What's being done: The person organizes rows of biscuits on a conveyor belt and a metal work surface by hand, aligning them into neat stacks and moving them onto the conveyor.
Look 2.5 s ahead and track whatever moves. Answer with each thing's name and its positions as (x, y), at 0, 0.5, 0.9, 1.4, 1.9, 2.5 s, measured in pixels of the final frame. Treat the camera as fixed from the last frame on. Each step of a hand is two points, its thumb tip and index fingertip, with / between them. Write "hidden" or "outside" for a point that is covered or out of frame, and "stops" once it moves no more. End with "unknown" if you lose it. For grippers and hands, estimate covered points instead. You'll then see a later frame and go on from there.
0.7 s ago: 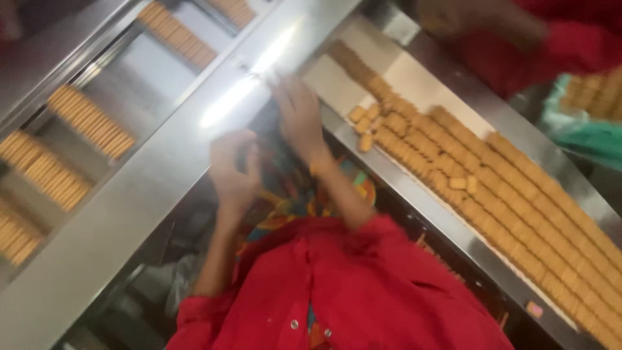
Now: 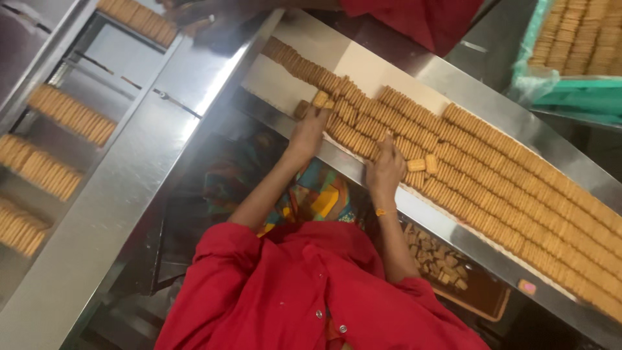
stack of golden biscuits: (352, 139) (342, 150) (302, 143) (75, 152) (85, 127) (82, 109)
left hand: (317, 129)/(326, 112) (332, 135)/(330, 118) (296, 168)/(282, 134) (44, 157)/(38, 142) (137, 154)/(111, 130) (293, 119)/(299, 106)
right hand: (367, 161)/(390, 134) (358, 145)/(358, 138) (294, 162)/(301, 133) (57, 194)/(39, 155) (200, 213)/(178, 211) (340, 145)/(343, 128)

